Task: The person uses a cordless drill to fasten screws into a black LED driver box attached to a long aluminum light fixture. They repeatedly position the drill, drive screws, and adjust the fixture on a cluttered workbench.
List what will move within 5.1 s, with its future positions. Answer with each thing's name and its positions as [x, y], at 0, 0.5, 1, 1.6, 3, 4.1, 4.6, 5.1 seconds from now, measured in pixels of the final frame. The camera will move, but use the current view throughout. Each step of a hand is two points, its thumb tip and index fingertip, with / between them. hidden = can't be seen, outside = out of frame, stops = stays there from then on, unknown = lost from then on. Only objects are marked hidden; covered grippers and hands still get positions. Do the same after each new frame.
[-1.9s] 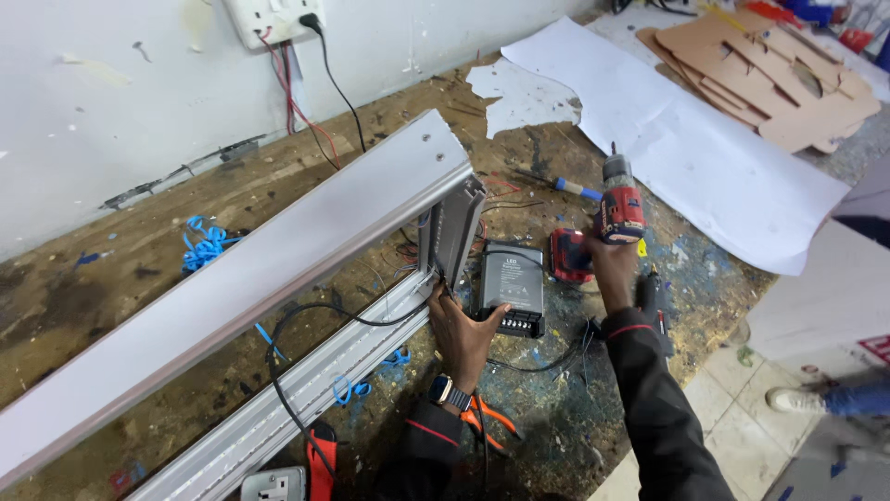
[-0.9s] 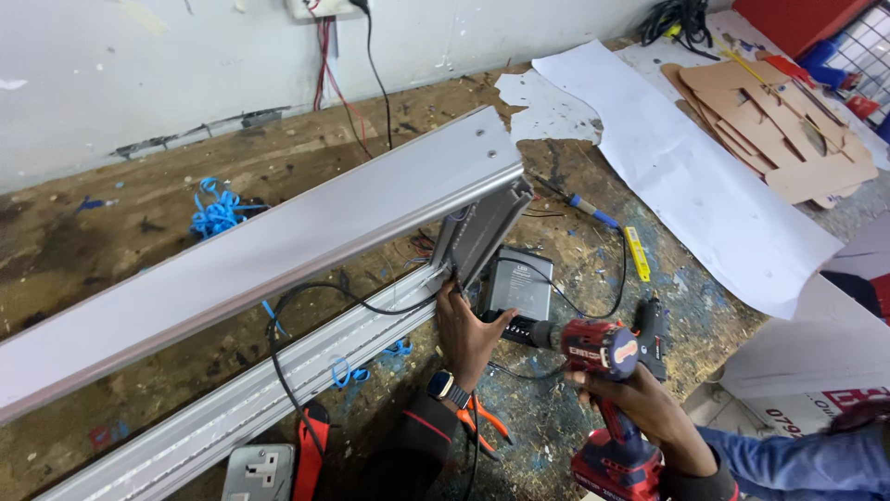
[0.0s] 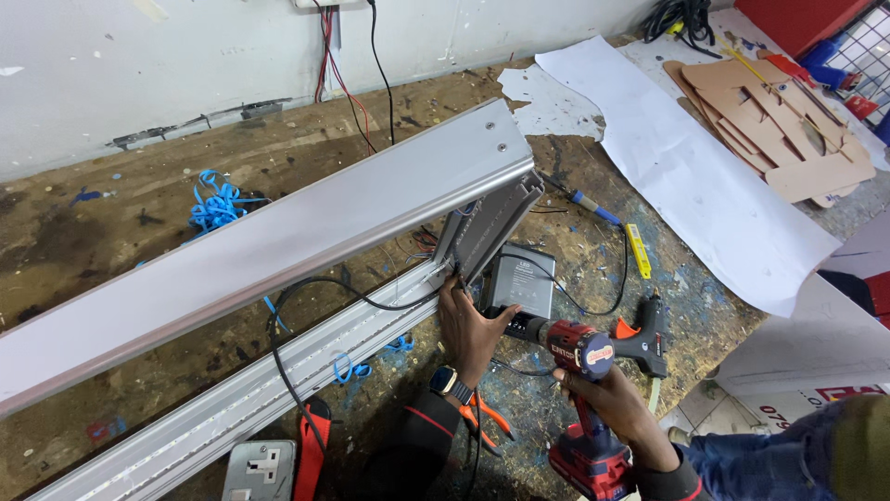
red cordless drill: [580, 376] [579, 374] [577, 375] [578, 373] [628, 364] [633, 249] stops
thin black power cord: hidden hidden hidden hidden hidden [418, 398] [415, 407] [405, 432]
left hand: [519, 304]/[461, 280] [520, 304]/[461, 280] [519, 305]/[462, 280] [520, 305]/[463, 281] [513, 301]/[463, 276] [456, 307]/[464, 312] [497, 349]/[495, 343] [503, 342]/[500, 338]
right hand: [558, 375]/[566, 380] [556, 374]/[564, 380] [555, 374]/[562, 380] [553, 379]/[556, 378] [600, 366]/[609, 345] [598, 267]/[614, 252] [547, 358]/[545, 358] [598, 316]/[614, 304]

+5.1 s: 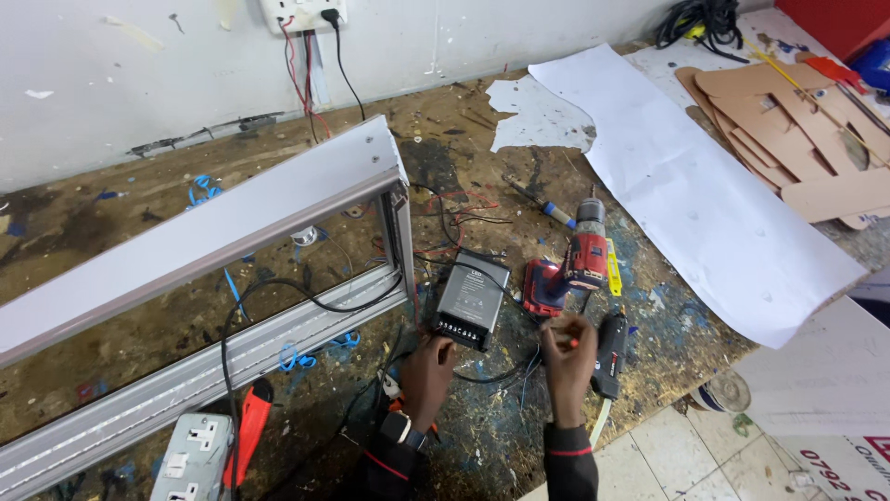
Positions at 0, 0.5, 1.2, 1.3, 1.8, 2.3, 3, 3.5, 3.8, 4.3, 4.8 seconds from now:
red cordless drill: [578, 259] [601, 263] [533, 396] [526, 393] [524, 386] [505, 386] [500, 392] [496, 391] [497, 383] [507, 372] [496, 363]
left hand: [453, 349]/[452, 345] [458, 343]/[462, 335] [458, 336]/[463, 328] [459, 336]/[464, 328] [463, 341]/[469, 332] [463, 344]/[469, 339] [465, 345]/[469, 341] [460, 342]/[464, 341] [458, 333]/[464, 335] [455, 336]/[461, 328] [460, 335]/[461, 325]
right hand: [546, 330]/[563, 319] [581, 271]/[580, 285] [523, 402]/[519, 407] [518, 402]/[511, 408] [511, 389]/[510, 397] [495, 403]/[502, 428] [503, 424]/[511, 419] [506, 422]/[507, 396] [507, 412]/[513, 397] [504, 398]/[514, 411] [493, 382]/[502, 406]

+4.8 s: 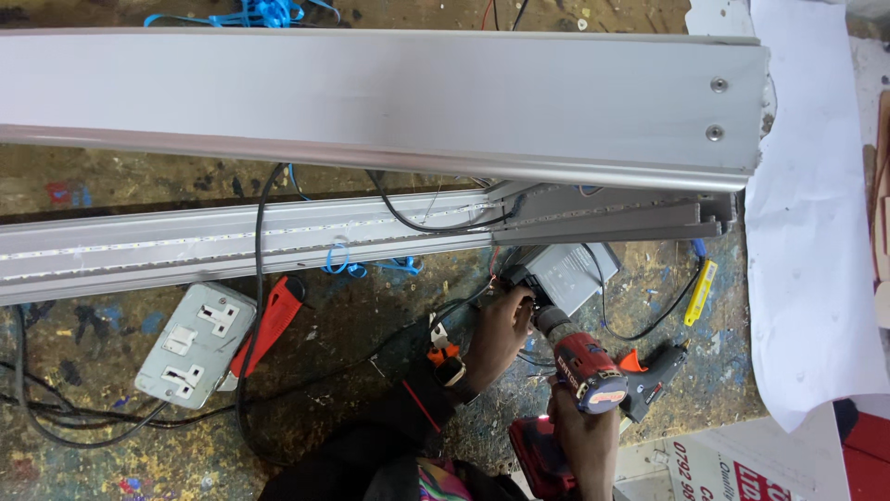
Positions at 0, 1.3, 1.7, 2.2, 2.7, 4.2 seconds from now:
left hand: [533, 309]/[536, 297] [535, 331]/[532, 302] [532, 331]/[533, 300] [530, 330]/[536, 305] [530, 332]/[534, 303] [528, 311]/[530, 301]
right hand: [556, 385]/[558, 414] [559, 387]/[554, 397] [557, 384]/[555, 413] [563, 389]/[554, 387] [561, 388]/[554, 396] [558, 392]/[558, 415]

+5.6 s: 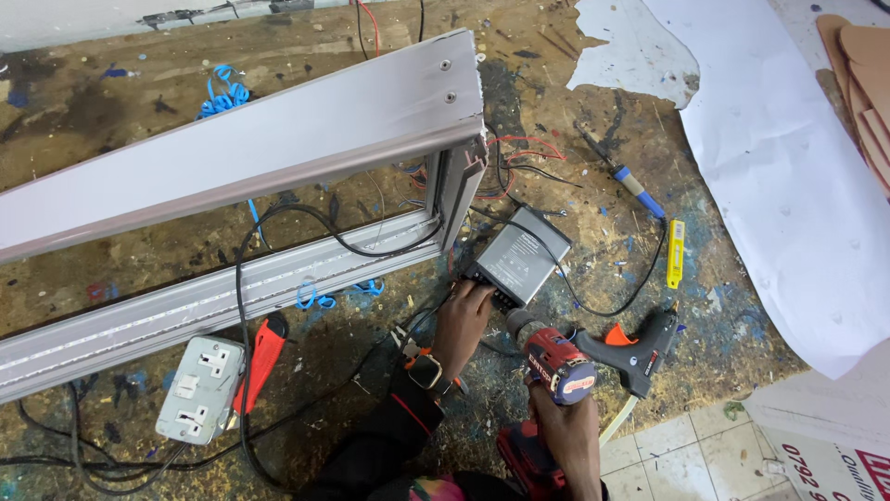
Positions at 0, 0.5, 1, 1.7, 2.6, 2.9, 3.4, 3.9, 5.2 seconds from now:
red cordless drill: [552, 376] [551, 375] [551, 373] [551, 371] [547, 368] [547, 361] [544, 355] stops
left hand: [489, 298]/[493, 286] [487, 299]/[491, 287] [486, 295]/[488, 287] [478, 309]/[480, 299] [487, 301]/[490, 284] [488, 301]/[491, 289] [492, 299]/[497, 289] [497, 298]/[500, 290] [494, 298]/[498, 298]
right hand: [535, 386]/[536, 414] [532, 381]/[536, 415] [533, 383]/[540, 419] [533, 382]/[536, 413] [529, 379]/[533, 410] [529, 371]/[532, 402] [524, 362]/[527, 392] [525, 361]/[521, 374] [521, 361]/[523, 393]

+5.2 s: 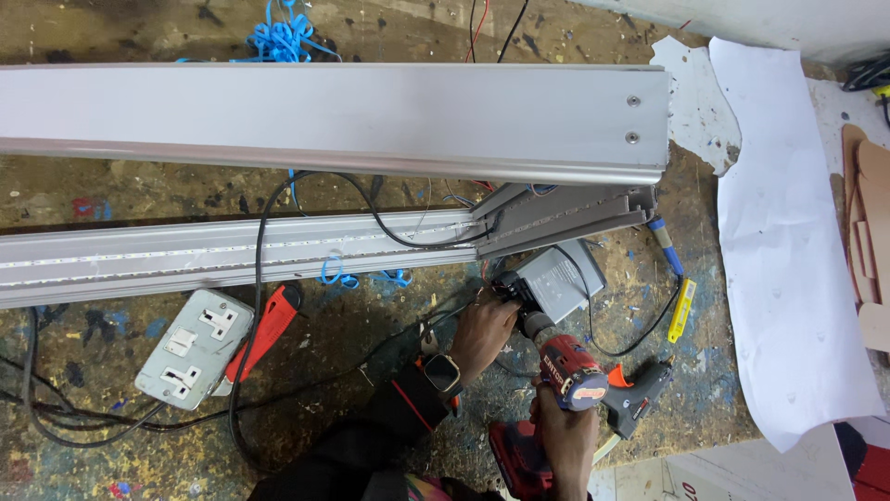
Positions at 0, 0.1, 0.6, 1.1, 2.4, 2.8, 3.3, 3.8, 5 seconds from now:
red cordless drill: [563, 381] [563, 381] [563, 377] [566, 377] [567, 374] [567, 373] [566, 373] [568, 373] [580, 364]
right hand: [539, 384]/[535, 415] [541, 382]/[536, 412] [540, 381]/[535, 410] [541, 378]/[534, 388] [543, 376]/[536, 383] [544, 376]/[536, 386] [543, 376]/[536, 393] [546, 374]/[538, 382] [554, 365]/[558, 388]

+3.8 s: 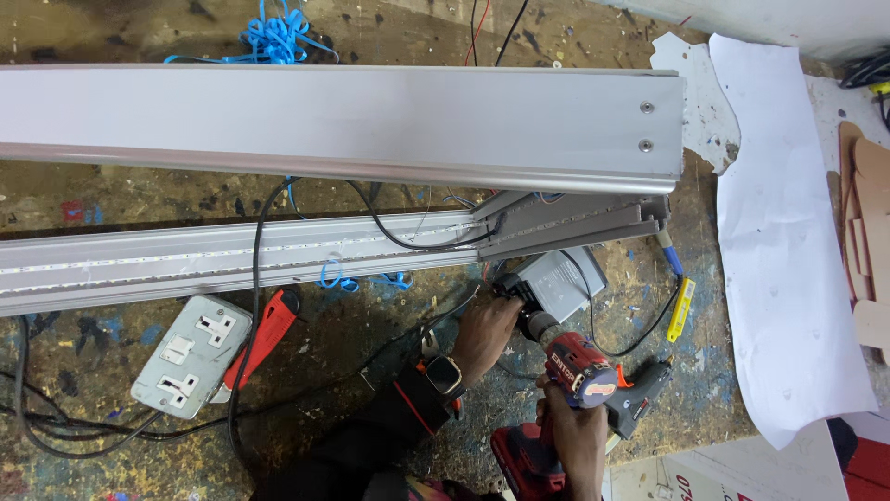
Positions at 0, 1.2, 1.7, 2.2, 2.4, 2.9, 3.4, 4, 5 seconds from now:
right hand: [548, 380]/[540, 388] [555, 371]/[560, 393] [557, 372]/[563, 389] [556, 371]/[562, 392] [555, 370]/[564, 391] [555, 370]/[564, 389] [554, 375]/[558, 408] [558, 374]/[562, 404] [554, 370]/[561, 399]

